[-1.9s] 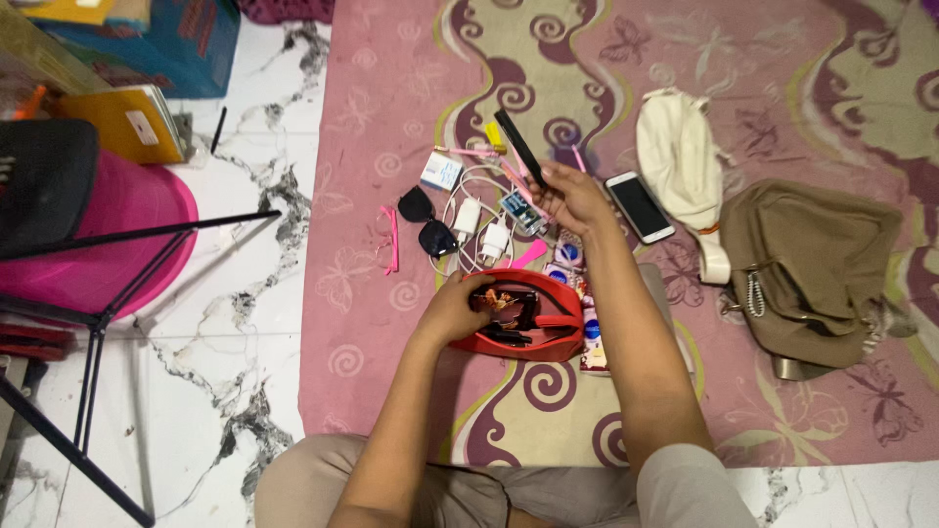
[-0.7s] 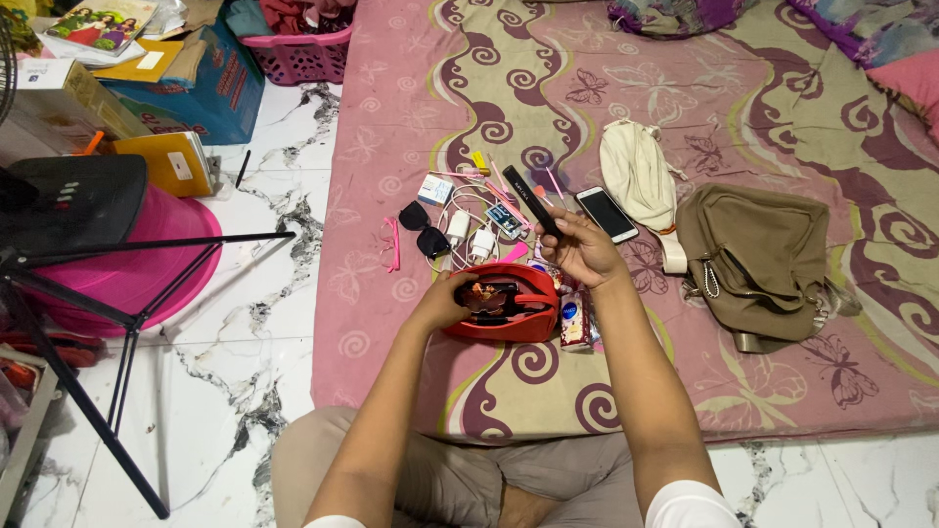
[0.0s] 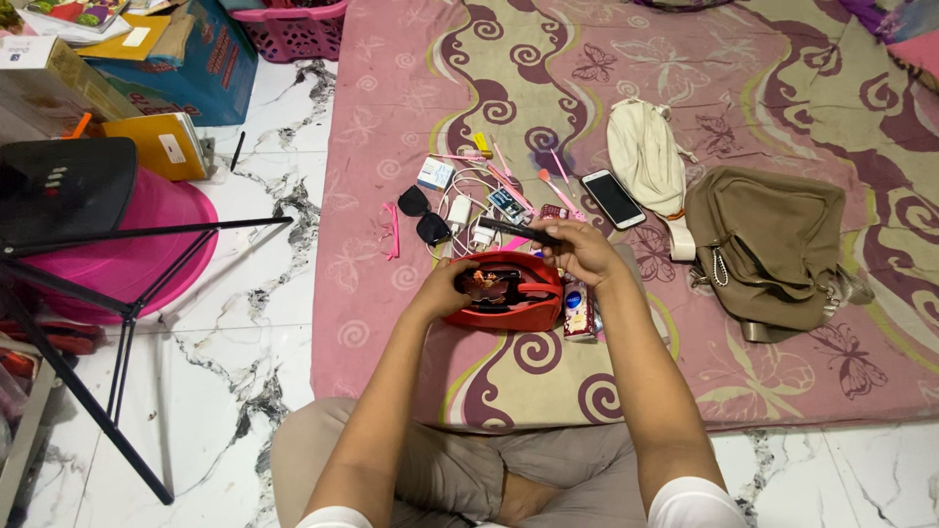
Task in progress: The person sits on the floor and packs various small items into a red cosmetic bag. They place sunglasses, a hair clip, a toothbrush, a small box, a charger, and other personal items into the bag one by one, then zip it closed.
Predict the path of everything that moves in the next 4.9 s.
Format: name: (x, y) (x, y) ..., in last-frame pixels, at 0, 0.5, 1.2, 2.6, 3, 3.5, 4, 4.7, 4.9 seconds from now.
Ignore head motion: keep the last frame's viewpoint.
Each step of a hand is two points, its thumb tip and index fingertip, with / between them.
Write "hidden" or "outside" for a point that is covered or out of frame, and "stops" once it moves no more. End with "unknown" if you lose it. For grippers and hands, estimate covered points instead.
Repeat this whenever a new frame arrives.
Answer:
slim black cosmetic box: (519, 232) (497, 277) (491, 305) hidden hidden hidden hidden hidden hidden
pink blush brush with coral bristles: (560, 194) (560, 194) (560, 194) (562, 194) (545, 185) (534, 217) (522, 250) (497, 287) (491, 294)
right hand: (551, 229)/(535, 227) (523, 271)/(513, 270) (503, 313)/(493, 302) (565, 208)/(569, 200) (550, 194)/(544, 184) (543, 225)/(529, 211) (524, 260)/(522, 248) (511, 298)/(507, 288) (517, 295)/(507, 289)

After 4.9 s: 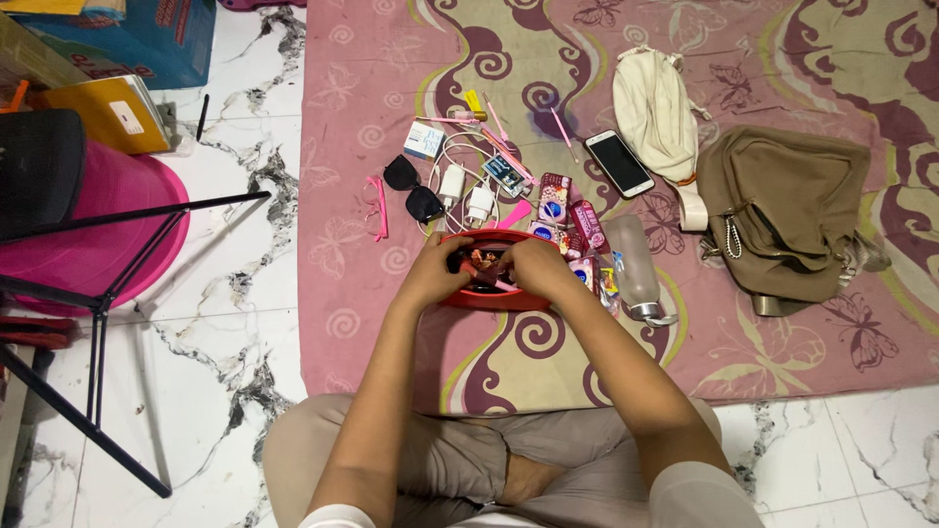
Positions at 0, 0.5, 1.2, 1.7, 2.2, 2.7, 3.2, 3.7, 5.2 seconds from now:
thin pink makeup brush with molded end: (562, 129) (562, 129) (549, 146) (547, 142) (546, 180) (548, 184) (541, 200) (497, 264) hidden
left hand: (468, 275)/(468, 241) (471, 264)/(467, 243) (473, 259)/(467, 242) (474, 276)/(471, 241) (472, 296)/(475, 248) (471, 293)/(471, 248) (473, 289)/(470, 245) (472, 285)/(469, 246) (476, 280)/(473, 251)
right hand: (514, 275)/(502, 268) (561, 183)/(558, 170) (557, 181)/(556, 170) (546, 182)/(537, 152) (542, 197)/(529, 182) (542, 202)/(533, 188) (533, 219)/(524, 210) (513, 276)/(506, 265) (525, 184)/(527, 179)

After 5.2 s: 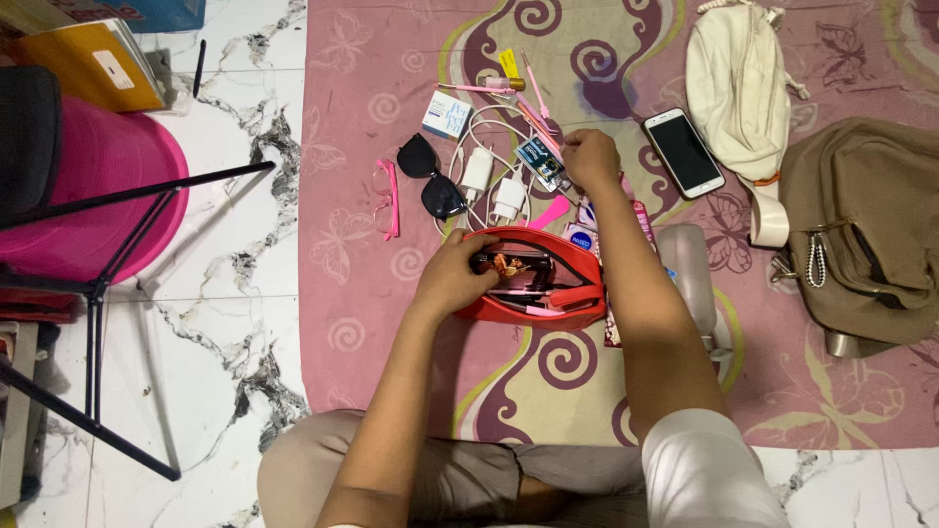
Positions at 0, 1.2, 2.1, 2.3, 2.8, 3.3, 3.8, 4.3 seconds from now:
red cosmetic bag: (528, 279) (533, 292) (541, 300) (541, 302) (520, 283) stops
orange cosmetic pencil: (543, 131) (572, 163) (614, 241) (628, 248) (576, 232) (516, 264) (508, 288) (512, 298)
left hand: (495, 277)/(494, 239) (490, 317)/(496, 251) (499, 325)/(510, 255) (499, 323)/(510, 255) (484, 314)/(486, 240) (483, 307)/(487, 236) stops
right hand: (564, 149)/(567, 141) (575, 214)/(574, 172) (617, 247)/(603, 235) (632, 252)/(615, 236) (591, 239)/(580, 230) (540, 263)/(532, 254) (521, 284)/(522, 274) (520, 278)/(514, 268)

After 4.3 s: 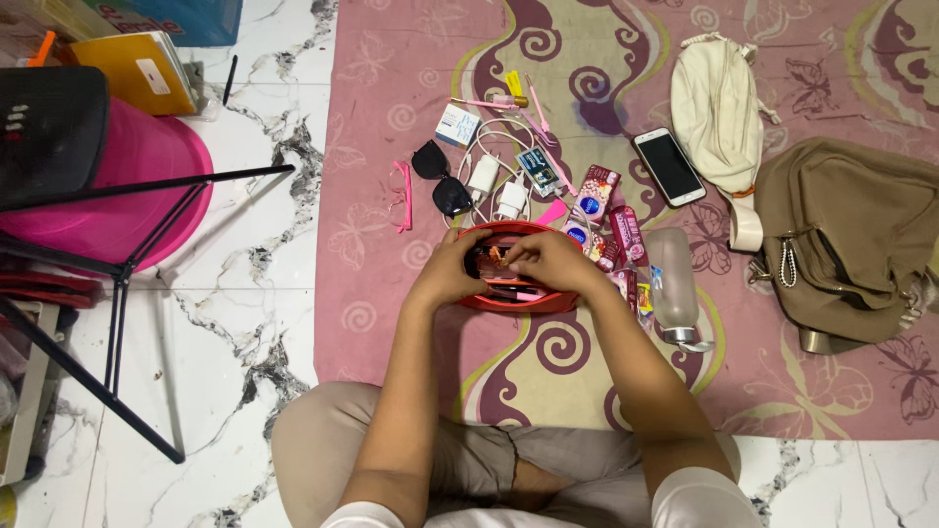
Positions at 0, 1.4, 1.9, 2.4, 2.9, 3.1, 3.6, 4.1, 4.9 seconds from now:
light pink cosmetic pencil: (538, 107) (549, 101) (557, 191) (548, 226) (514, 263) (516, 262) (516, 280) (516, 280) hidden
cream waist bag: (716, 113) (716, 113) (716, 113) (716, 113) (716, 113) (716, 113) (716, 113) (713, 113) (673, 171)
right hand: (514, 269)/(509, 261) (558, 128)/(551, 122) (573, 211)/(564, 194) (563, 235)/(553, 222) (553, 263)/(545, 250) (548, 262)/(541, 249) (586, 202)/(585, 192) (676, 160)/(685, 149) (572, 156)/(572, 136)

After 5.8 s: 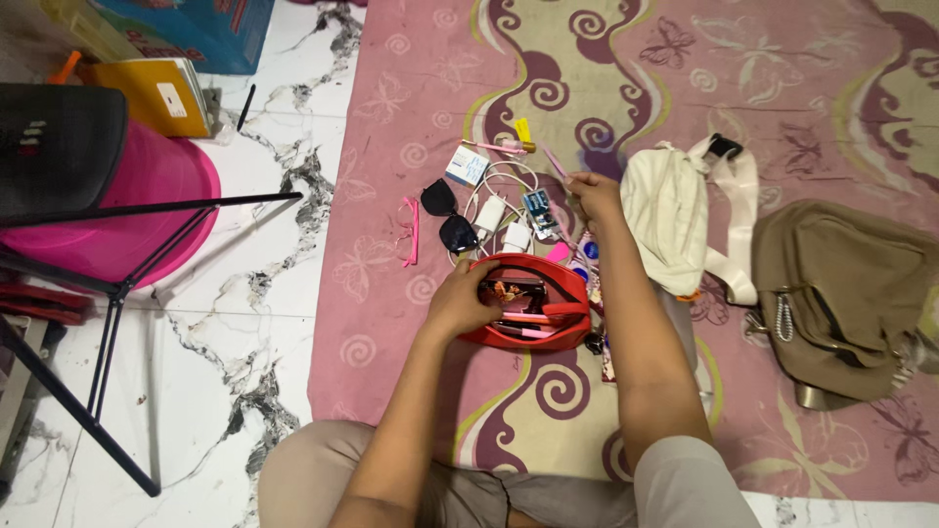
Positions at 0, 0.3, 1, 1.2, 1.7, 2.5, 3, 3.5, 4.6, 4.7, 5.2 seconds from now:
pink eyebrow razor: (558, 164) (601, 139) (547, 274) (522, 297) (518, 311) (519, 314) hidden hidden hidden hidden hidden
pink lip gloss with gold cap: (515, 145) (515, 145) (515, 145) (515, 145) (515, 145) (520, 151) (524, 162) (560, 160) (622, 220) stops
right hand: (566, 181)/(566, 178) (614, 165)/(607, 160) (556, 266)/(546, 264) (542, 287)/(539, 283) (537, 304)/(536, 299) (533, 164)/(525, 147) (524, 172)/(529, 163) (574, 159)/(571, 142) (640, 207)/(639, 178) stops

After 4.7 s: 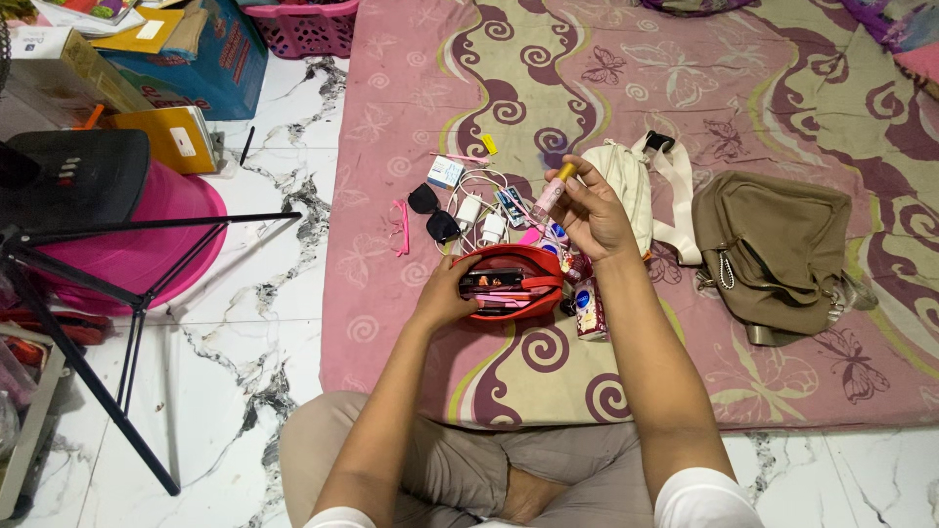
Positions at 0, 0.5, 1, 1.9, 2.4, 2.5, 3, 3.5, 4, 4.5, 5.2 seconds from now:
pink lip gloss with gold cap: (556, 185) (556, 188) (553, 191) (526, 266) hidden hidden hidden hidden hidden hidden hidden
pink fine-tip makeup brush: (468, 158) (468, 158) (468, 158) (468, 158) (468, 158) (468, 158) (454, 166) (473, 170) (529, 149) (549, 154) (557, 168)
left hand: (481, 308)/(479, 255) (479, 307)/(478, 255) (479, 306)/(477, 254) (472, 300)/(473, 251) (477, 287)/(473, 255) (478, 289)/(473, 257) (476, 283)/(473, 255) (477, 290)/(473, 259) (473, 297)/(476, 254) (477, 303)/(478, 254) (477, 308)/(477, 258)
right hand: (573, 181)/(569, 161) (571, 182)/(566, 158) (570, 185)/(565, 163) (524, 269)/(521, 257) (522, 265)/(518, 263) (512, 235)/(508, 232) (476, 174)/(471, 166) (486, 191)/(486, 186) (533, 173)/(530, 167) (549, 181)/(541, 171) (554, 197)/(546, 185)

